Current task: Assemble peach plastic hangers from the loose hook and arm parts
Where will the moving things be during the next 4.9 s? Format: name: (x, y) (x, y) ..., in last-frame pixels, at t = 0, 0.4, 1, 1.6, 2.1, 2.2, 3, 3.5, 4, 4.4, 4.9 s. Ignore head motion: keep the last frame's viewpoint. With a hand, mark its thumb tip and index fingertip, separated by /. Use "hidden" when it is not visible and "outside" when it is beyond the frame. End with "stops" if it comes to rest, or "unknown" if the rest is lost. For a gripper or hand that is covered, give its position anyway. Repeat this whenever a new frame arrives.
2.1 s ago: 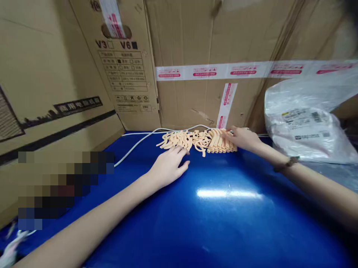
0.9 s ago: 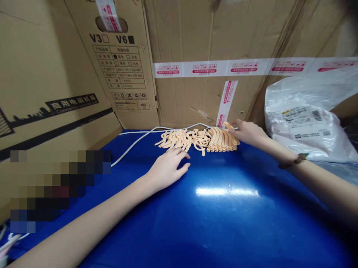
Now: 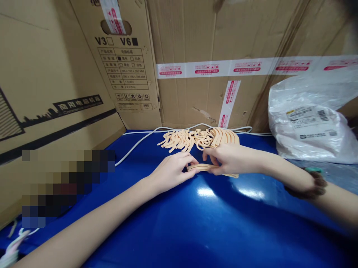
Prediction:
peach plastic hanger arm: (214, 171) (214, 175) (213, 176) (213, 176) (213, 176) (213, 176) (213, 176) (211, 175) (209, 181) stops
peach plastic hanger arm: (213, 167) (211, 171) (210, 171) (210, 171) (210, 171) (210, 171) (210, 171) (210, 171) (208, 177) stops
left hand: (198, 171)/(198, 167) (201, 173)/(199, 166) (217, 148)/(213, 134) (219, 152)/(219, 138) (214, 151)/(217, 138) (215, 151)/(217, 138) (208, 152)/(212, 140) (189, 149)/(190, 148) (199, 148)/(201, 145) (196, 145)/(198, 143) (199, 148)/(201, 146)
right hand: (212, 171)/(209, 165) (213, 166)/(220, 165) (232, 136)/(231, 130) (231, 138)/(230, 131) (229, 135)/(235, 140) (228, 136)/(236, 142) (230, 129)/(235, 127) (223, 180)/(217, 174) (222, 189)/(216, 181) stops

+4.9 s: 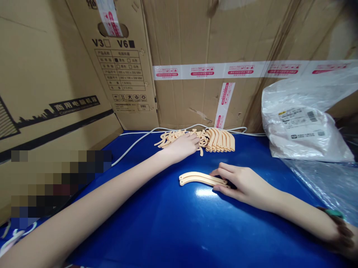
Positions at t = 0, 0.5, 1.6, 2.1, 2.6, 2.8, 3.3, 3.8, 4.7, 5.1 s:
peach plastic hanger arm: (204, 180) (204, 180) (212, 184) (212, 184) (205, 182) (207, 180) (214, 178) (202, 147) (182, 170) (187, 171)
peach plastic hanger arm: (203, 176) (203, 176) (220, 186) stops
peach plastic hanger hook: hidden (201, 147) (212, 162) (220, 149) (224, 147) (226, 147) (226, 147) (226, 150) stops
left hand: (195, 148)/(197, 146) (202, 152)/(198, 152) (202, 178)/(204, 177) (192, 162)/(185, 169) (194, 183)/(191, 180) (197, 181)/(194, 180) (201, 172)/(199, 172) (183, 142)/(188, 143) (200, 180)/(190, 178) (201, 174)/(195, 179)
right hand: (215, 187)/(209, 178) (219, 180)/(212, 179) (221, 171)/(219, 176) (217, 168)/(217, 170) (219, 165)/(221, 165) (220, 163)/(223, 164) (223, 160)/(222, 161) (222, 161)/(220, 163) (220, 162)/(220, 166) (220, 161)/(222, 159)

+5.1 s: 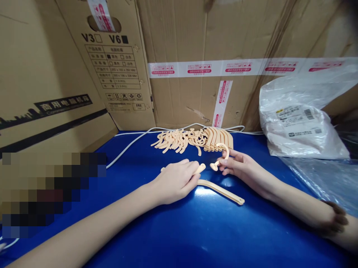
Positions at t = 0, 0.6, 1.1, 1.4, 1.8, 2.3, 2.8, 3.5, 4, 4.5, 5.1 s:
peach plastic hanger arm: (185, 172) (189, 169) (186, 169) (185, 167) (185, 166) (186, 168) (184, 169) (181, 169) (179, 168) (180, 179) (181, 187)
peach plastic hanger arm: (220, 190) (220, 190) (220, 190) (220, 190) (220, 190) (220, 190) (220, 190) (220, 190) (217, 179) (222, 179) (221, 178)
peach plastic hanger hook: (227, 151) (224, 153) (225, 154) (225, 154) (225, 155) (226, 156) (229, 154) (225, 157) (197, 145) (197, 145) (202, 153)
left hand: (200, 175)/(193, 180) (204, 178)/(201, 180) (200, 177)/(202, 173) (199, 176)/(202, 172) (199, 176)/(200, 173) (200, 178)/(202, 175) (201, 180)/(209, 168) (200, 179)/(206, 173) (198, 158)/(195, 161) (201, 163)/(199, 161) (202, 167)/(206, 169)
right hand: (219, 161)/(221, 159) (218, 163)/(219, 157) (217, 164)/(220, 159) (218, 166)/(221, 161) (217, 167)/(221, 162) (216, 168)/(220, 160) (222, 164)/(216, 144) (217, 170)/(211, 149) (214, 180)/(212, 181) (215, 179)/(211, 176) (212, 181)/(208, 178)

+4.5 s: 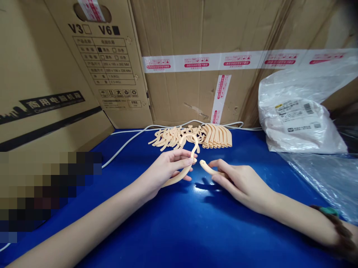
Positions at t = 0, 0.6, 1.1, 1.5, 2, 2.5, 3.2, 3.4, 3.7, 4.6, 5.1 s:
peach plastic hanger arm: (178, 178) (179, 186) (179, 188) (180, 190) (178, 189) (179, 187) (181, 187) (183, 184) (172, 178) (173, 176) (193, 181)
peach plastic hanger arm: (220, 176) (220, 176) (219, 176) (220, 179) (219, 182) (219, 183) (219, 183) (218, 182) (218, 166) (214, 159) (220, 150)
peach plastic hanger hook: (195, 142) (201, 150) (201, 152) (203, 155) (203, 155) (201, 151) (201, 150) (201, 151) (207, 154) (209, 154) (215, 150)
left hand: (199, 161)/(197, 159) (200, 165)/(204, 166) (202, 166)/(204, 169) (204, 170)/(209, 173) (204, 171)/(207, 172) (203, 168)/(206, 169) (202, 169)/(208, 168) (200, 170)/(205, 174) (201, 178)/(199, 182) (200, 180)/(204, 179) (199, 189)/(202, 177)
right hand: (214, 176)/(209, 173) (211, 179)/(206, 176) (212, 179)/(207, 176) (212, 181)/(206, 178) (213, 183)/(203, 176) (213, 184)/(203, 178) (214, 183)/(207, 177) (213, 183)/(204, 178) (213, 176)/(212, 168) (214, 181)/(200, 165) (220, 167)/(218, 170)

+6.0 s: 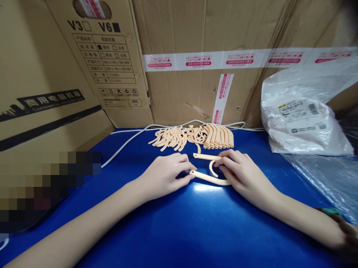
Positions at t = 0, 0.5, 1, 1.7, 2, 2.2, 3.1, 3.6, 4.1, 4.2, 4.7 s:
peach plastic hanger arm: (211, 179) (213, 180) (214, 181) (215, 181) (217, 182) (217, 183) (223, 177) (224, 180) (224, 180) (224, 180) (227, 174)
peach plastic hanger arm: (213, 158) (212, 161) (214, 162) (213, 159) (215, 153) (217, 154) (227, 153) (227, 152) (228, 151) (228, 151) (233, 148)
peach plastic hanger hook: (211, 165) (210, 167) (211, 167) (210, 165) (212, 160) (213, 161) (221, 157) (220, 158) (222, 158) (222, 158) (225, 154)
small peach plastic hanger clip: hidden hidden hidden (186, 121) (170, 120) (177, 124) (185, 152) (198, 171) (198, 173) (199, 174) (198, 180)
left hand: (194, 176)/(196, 173) (194, 182)/(196, 176) (189, 145)/(182, 147) (177, 128)/(177, 130) (176, 140)/(176, 127) (182, 147)/(178, 129) (190, 148)/(191, 159) (198, 173)/(194, 180) (197, 175)/(193, 183) (197, 176)/(193, 183) (208, 191)/(193, 186)
right hand: (224, 167)/(217, 169) (218, 168)/(214, 169) (214, 183)/(210, 180) (217, 185)/(211, 184) (217, 185)/(211, 186) (217, 186)/(211, 185) (219, 182)/(212, 174) (218, 185)/(206, 174) (218, 183)/(205, 173) (218, 183)/(205, 173) (220, 176)/(209, 167)

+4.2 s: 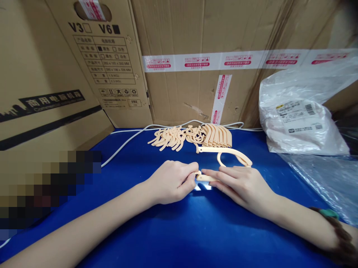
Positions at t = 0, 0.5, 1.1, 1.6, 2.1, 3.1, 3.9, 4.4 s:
peach plastic hanger arm: (225, 150) (230, 147) (226, 150) (225, 150) (226, 150) (224, 153) (223, 157) (215, 157)
peach plastic hanger hook: (219, 157) (222, 153) (219, 157) (218, 156) (219, 157) (216, 159) (215, 162) (210, 161)
small peach plastic hanger clip: (196, 173) (195, 179) (194, 175) (196, 176) (195, 175) (197, 176) (197, 177) (197, 184)
left hand: (195, 175)/(190, 182) (205, 189)/(190, 185) (207, 183)/(191, 184) (203, 184)/(191, 184) (206, 183)/(191, 185) (200, 182)/(191, 180) (201, 184)/(191, 178) (201, 187)/(189, 182)
right hand: (215, 182)/(203, 172) (217, 175)/(207, 166) (216, 182)/(204, 171) (216, 183)/(204, 172) (216, 183)/(204, 171) (213, 182)/(205, 176) (213, 183)/(207, 181) (211, 187)/(207, 182)

